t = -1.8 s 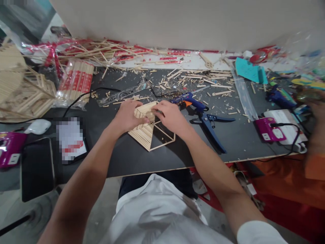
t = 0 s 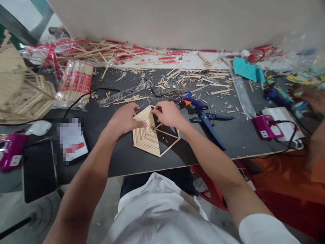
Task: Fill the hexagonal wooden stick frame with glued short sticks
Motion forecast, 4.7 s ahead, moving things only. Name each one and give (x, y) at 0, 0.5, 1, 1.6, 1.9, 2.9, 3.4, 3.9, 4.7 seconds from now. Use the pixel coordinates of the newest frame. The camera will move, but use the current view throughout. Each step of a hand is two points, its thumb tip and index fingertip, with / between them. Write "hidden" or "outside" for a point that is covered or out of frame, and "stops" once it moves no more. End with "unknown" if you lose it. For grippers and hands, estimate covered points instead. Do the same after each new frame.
blue hot glue gun: (191, 101) (191, 101) (191, 101) (189, 98) (188, 97) (186, 87) (186, 90) (192, 88) (193, 90)
short wooden stick: hidden hidden hidden hidden hidden hidden hidden (138, 99) (152, 109)
left hand: (146, 125)/(139, 110) (146, 125)/(139, 111) (146, 126)/(139, 110) (145, 124)/(139, 109) (146, 124)/(142, 110) (152, 123)/(148, 115) (152, 119)/(149, 116) (137, 107)/(137, 101) (145, 109)/(142, 111)
right hand: (154, 109)/(154, 113) (151, 112)/(151, 114) (156, 124)/(155, 124) (186, 104)/(190, 98) (190, 104)/(190, 99) (186, 95)/(187, 92) (186, 99)/(188, 92) (194, 96)/(196, 88) (162, 109)/(160, 110)

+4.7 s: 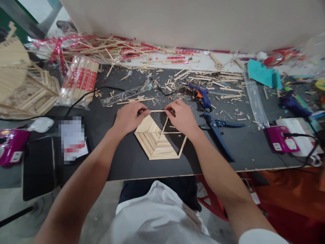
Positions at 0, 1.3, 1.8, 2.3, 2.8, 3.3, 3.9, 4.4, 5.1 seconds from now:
short wooden stick: (156, 111) (157, 113) (159, 115) (156, 114) (155, 115) (158, 114) (162, 114) stops
left hand: (149, 111)/(146, 112) (147, 111)/(148, 113) (149, 111)/(150, 113) (149, 110)/(150, 113) (149, 111)/(150, 113) (150, 114)/(151, 114) (151, 113)/(151, 114) (162, 115)/(161, 116) (161, 116)/(161, 116)
right hand: (167, 112)/(164, 113) (184, 59)/(180, 56) (167, 114)/(167, 116) (161, 115)/(161, 116) (160, 115)/(162, 117) (167, 114)/(168, 114) (174, 114)/(174, 115) stops

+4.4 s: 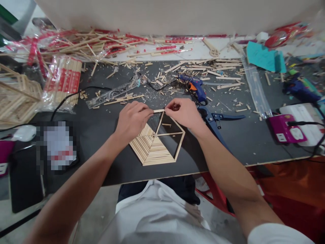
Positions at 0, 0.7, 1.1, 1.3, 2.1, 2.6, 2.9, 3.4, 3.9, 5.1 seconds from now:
blue cutting shears: (213, 122) (213, 122) (213, 122) (213, 122) (213, 122) (213, 127) (172, 118) (156, 114) (156, 114) (153, 113)
short wooden stick: (155, 111) (156, 112) (158, 111) (158, 111) (156, 104) (156, 102) (146, 92) (144, 99) (145, 102) (145, 103)
left hand: (152, 113)/(153, 114) (153, 114)/(153, 115) (156, 112)/(153, 115) (155, 112)/(153, 115) (143, 109)/(152, 105) (149, 107)/(148, 107) (141, 101)/(143, 100) (140, 104)/(142, 107) (141, 105)/(142, 109) (140, 106)/(141, 110)
right hand: (166, 112)/(166, 112) (166, 112)/(165, 112) (165, 112)/(166, 112) (166, 112)/(166, 112) (204, 130)/(210, 114) (216, 138)/(216, 139) (178, 127)/(178, 139) (160, 124)/(161, 133) (160, 125)/(160, 132) (155, 125)/(162, 138)

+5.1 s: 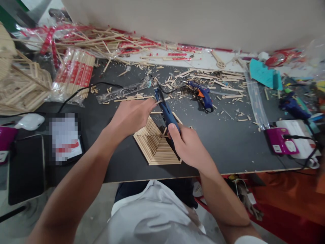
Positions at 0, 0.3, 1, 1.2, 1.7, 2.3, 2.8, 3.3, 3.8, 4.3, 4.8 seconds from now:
blue cutting shears: (167, 113) (166, 112) (190, 117) (211, 121) (220, 124) stops
short wooden stick: (156, 103) (157, 103) (156, 101) (155, 102) (159, 109) (163, 108) (160, 112) (160, 113) (160, 112) (161, 112) (163, 112)
left hand: (153, 106)/(150, 109) (151, 106)/(150, 110) (151, 104)/(150, 108) (152, 105)/(150, 107) (155, 111)/(156, 109) (157, 111)/(155, 110) (150, 105)/(152, 105) (149, 110)/(151, 111) (151, 112)/(152, 113) (150, 112)/(152, 112) (157, 114)/(156, 116)
right hand: (168, 125)/(170, 138) (167, 123)/(170, 136) (189, 126)/(191, 130) (209, 131)/(219, 123) unknown

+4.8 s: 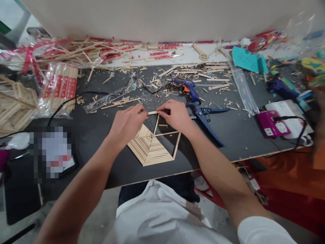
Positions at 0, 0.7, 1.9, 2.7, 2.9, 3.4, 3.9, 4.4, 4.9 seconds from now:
blue hot glue gun: (189, 89) (189, 87) (160, 102) (160, 102) (159, 101) (172, 94) (181, 93) stops
short wooden stick: (151, 113) (131, 95) (129, 94) (132, 95) stops
left hand: (145, 116)/(145, 118) (131, 99)/(131, 101) (129, 95)/(129, 98) unknown
right hand: (159, 112)/(156, 112) (188, 93)/(190, 89) (163, 110)/(162, 106) (163, 110)/(163, 108) (164, 110)/(162, 107) (166, 107)/(173, 98) (184, 103)/(183, 99) stops

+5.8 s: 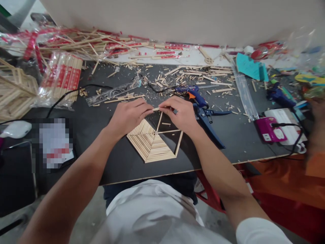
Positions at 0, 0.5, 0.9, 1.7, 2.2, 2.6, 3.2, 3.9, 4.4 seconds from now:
short wooden stick: (155, 109) (150, 111) (149, 111) (152, 110) (150, 110) (147, 112) (146, 111) (151, 110) (148, 111)
left hand: (152, 110)/(153, 111) (139, 104)/(139, 107) (143, 105)/(143, 109) (148, 112)/(147, 111) (147, 109)/(146, 111) (138, 107)/(137, 111) (140, 112)/(140, 114) (143, 112)/(140, 115) (140, 107)/(139, 109)
right hand: (159, 108)/(157, 109) (160, 109)/(158, 110) (159, 111)/(157, 112) (159, 111)/(158, 111) (156, 110)/(156, 109) (152, 110)/(154, 112) (149, 111)/(154, 112) (161, 103)/(162, 107) (153, 118)/(151, 114)

